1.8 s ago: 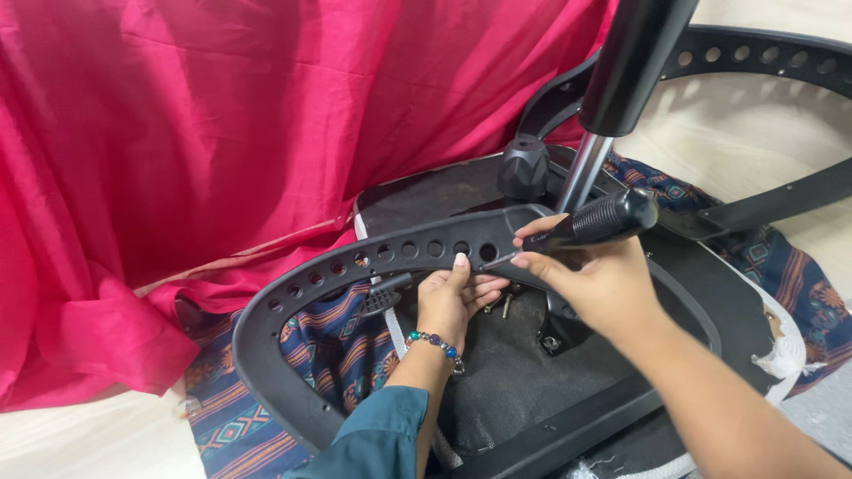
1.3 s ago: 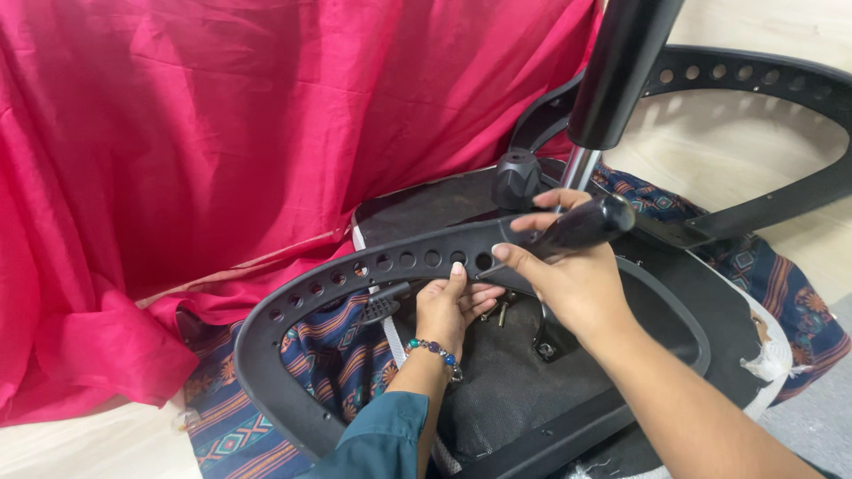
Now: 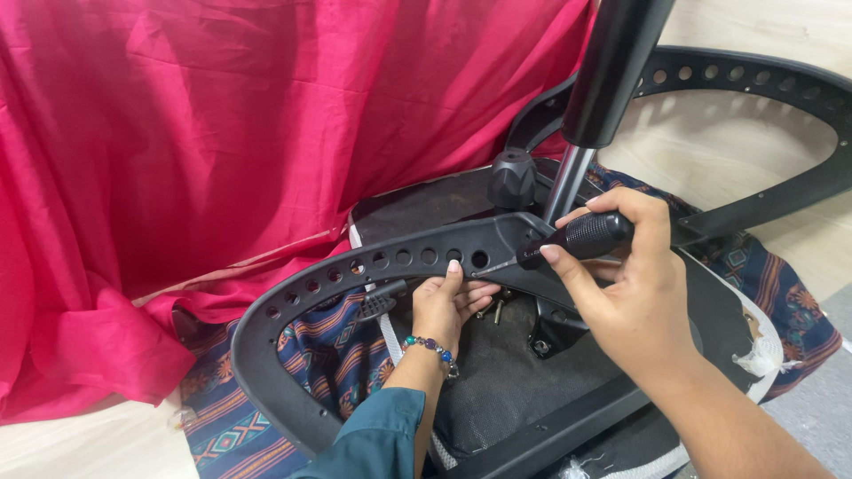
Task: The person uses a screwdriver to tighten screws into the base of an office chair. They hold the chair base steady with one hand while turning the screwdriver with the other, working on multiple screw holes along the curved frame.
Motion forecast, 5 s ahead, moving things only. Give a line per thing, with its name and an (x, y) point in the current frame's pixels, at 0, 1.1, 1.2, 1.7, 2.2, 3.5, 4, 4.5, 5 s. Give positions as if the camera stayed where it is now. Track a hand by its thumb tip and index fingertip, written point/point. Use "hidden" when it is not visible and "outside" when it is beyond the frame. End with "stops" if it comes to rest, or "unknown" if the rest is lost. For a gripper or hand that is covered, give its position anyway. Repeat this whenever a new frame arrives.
black-handled screwdriver: (570, 242) (555, 237) (551, 236) (549, 254) (548, 243) (546, 233) (544, 259) (554, 258) (523, 254)
right hand: (551, 247)/(599, 202) (573, 256)/(568, 214) (566, 243)/(600, 215) (544, 283)/(529, 247) (547, 268)/(551, 217) (561, 222)/(617, 207) (549, 271)/(586, 245) (550, 294)/(524, 265) (489, 271)/(509, 243)

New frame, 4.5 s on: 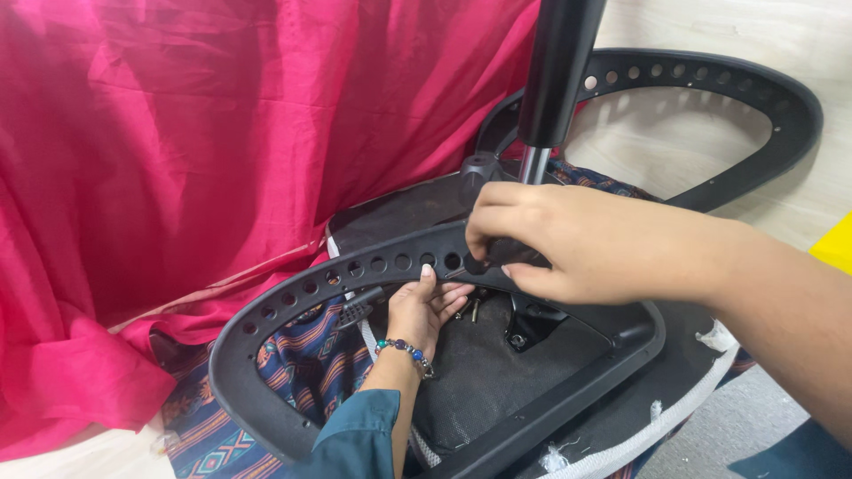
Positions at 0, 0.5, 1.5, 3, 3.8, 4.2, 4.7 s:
black-handled screwdriver: (501, 253) (472, 251) (477, 250) (486, 257) (483, 245) (470, 254) (483, 237)
right hand: (500, 287)/(474, 262) (441, 270)/(459, 242) (490, 278)/(467, 240) (511, 287)/(479, 251) (461, 267)/(473, 246) (492, 281)/(479, 242) (476, 261)/(457, 203)

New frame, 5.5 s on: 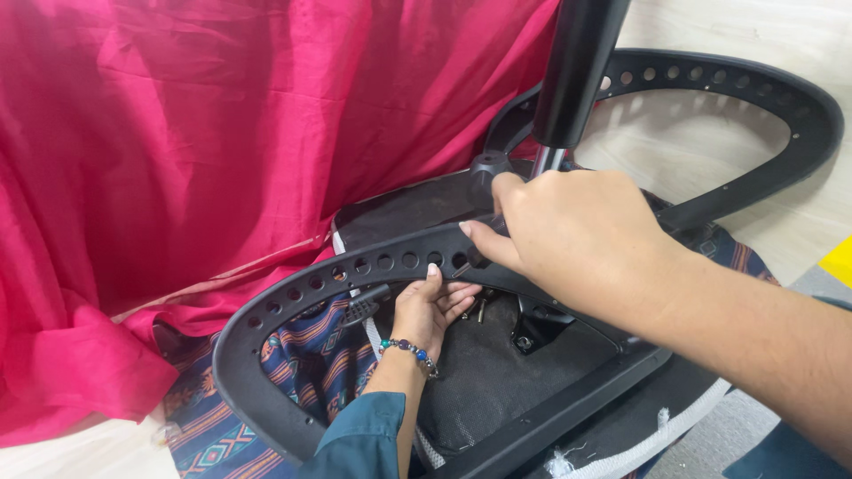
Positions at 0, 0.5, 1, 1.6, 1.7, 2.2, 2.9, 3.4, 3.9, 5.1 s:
black-handled screwdriver: (487, 239) (494, 245) (480, 259) (535, 228) (578, 220) (568, 241) (564, 270) (535, 258) (494, 261) (487, 262)
right hand: (470, 232)/(525, 212) (498, 263)/(478, 241) (496, 289)/(485, 249) (523, 221)/(559, 211) (589, 195)/(608, 192) (578, 257)/(585, 223) (567, 289)/(575, 252) (567, 284)/(537, 246) (508, 291)/(509, 256) (515, 295)/(504, 258)

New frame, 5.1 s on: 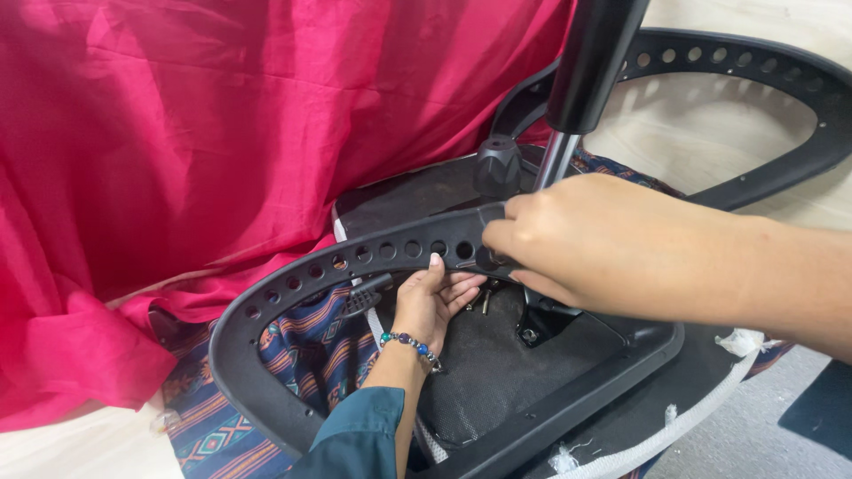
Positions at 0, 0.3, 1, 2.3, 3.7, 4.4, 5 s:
black-handled screwdriver: (495, 254) (503, 241) (614, 240) (754, 297) (707, 275) (695, 339) (593, 346)
black perforated chair armrest frame: (426, 237) (426, 236) (431, 235) (441, 238) (446, 245) stops
small metal screw: hidden hidden hidden (652, 252) (528, 258) (503, 290) (490, 302)
left hand: (432, 253)/(457, 270) (432, 253)/(459, 270) (437, 254)/(459, 266) (436, 257)/(461, 274) (531, 237)/(543, 238) (501, 279)/(517, 273) (471, 297)/(485, 284)
right hand: (524, 289)/(513, 251) (505, 263)/(506, 230) (668, 247)/(647, 262) (770, 299)/(780, 310) (754, 273)/(750, 247) (604, 327)/(570, 311) (532, 326)/(548, 313)

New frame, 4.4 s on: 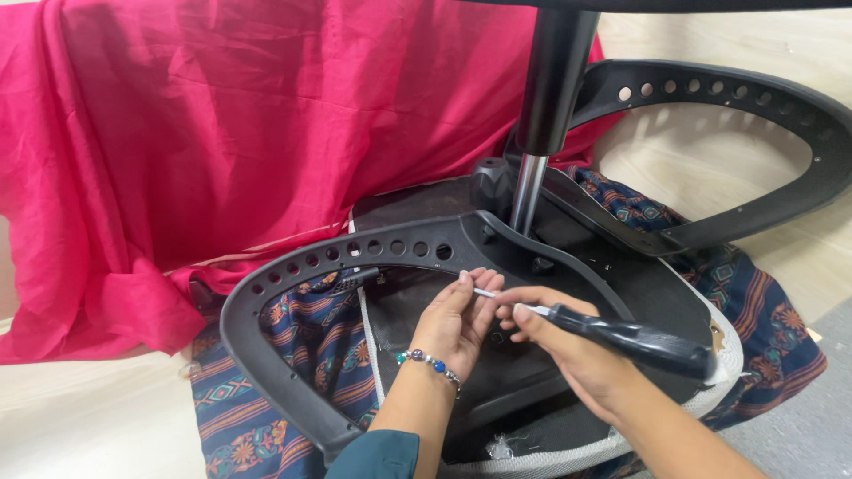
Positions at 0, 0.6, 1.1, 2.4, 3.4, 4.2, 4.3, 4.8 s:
black-handled screwdriver: (599, 333) (518, 334) (480, 353) (482, 341) (507, 341) (565, 327) (569, 323) (559, 329)
black perforated chair armrest frame: (409, 237) (409, 237) (409, 237) (409, 237) (422, 192) (472, 155) (471, 155) (453, 167)
small metal screw: (471, 289) (456, 297) (443, 305) hidden hidden hidden hidden hidden
left hand: (461, 276)/(480, 273) (440, 291)/(457, 283) (464, 303)/(460, 302) (362, 316)/(376, 315) (322, 233)/(347, 248) (356, 209)/(377, 223) (355, 212)/(378, 222) (346, 220)/(383, 227)
right hand: (519, 314)/(500, 301) (466, 311)/(484, 303) (458, 322)/(467, 311) (472, 311)/(481, 310) (496, 308)/(506, 307) (559, 283)/(572, 288) (564, 283)/(577, 287) (551, 289)/(563, 295)

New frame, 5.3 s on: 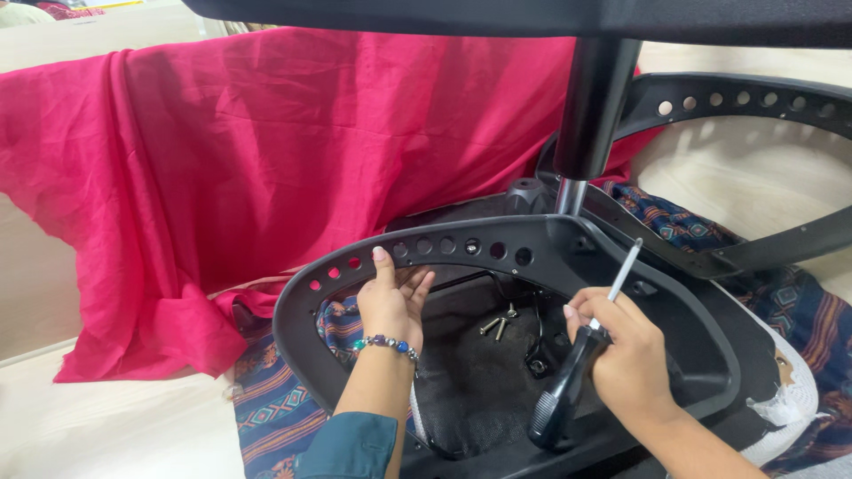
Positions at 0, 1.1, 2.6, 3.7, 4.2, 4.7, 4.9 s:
black-handled screwdriver: (580, 354) (438, 317) (434, 285) (475, 290) (478, 260) stops
black perforated chair armrest frame: (485, 236) (482, 257) (488, 230) (433, 242) (415, 244) (428, 239) (430, 238)
left hand: (375, 250)/(405, 257) (399, 280)/(420, 281) (418, 246)/(426, 248) (403, 259)/(412, 266) stops
right hand: (565, 315)/(581, 318) (418, 283)/(421, 279) (443, 259)/(426, 252) (421, 255)/(426, 239) (416, 249)/(416, 246) (415, 254)/(419, 247) (410, 258)/(415, 253)

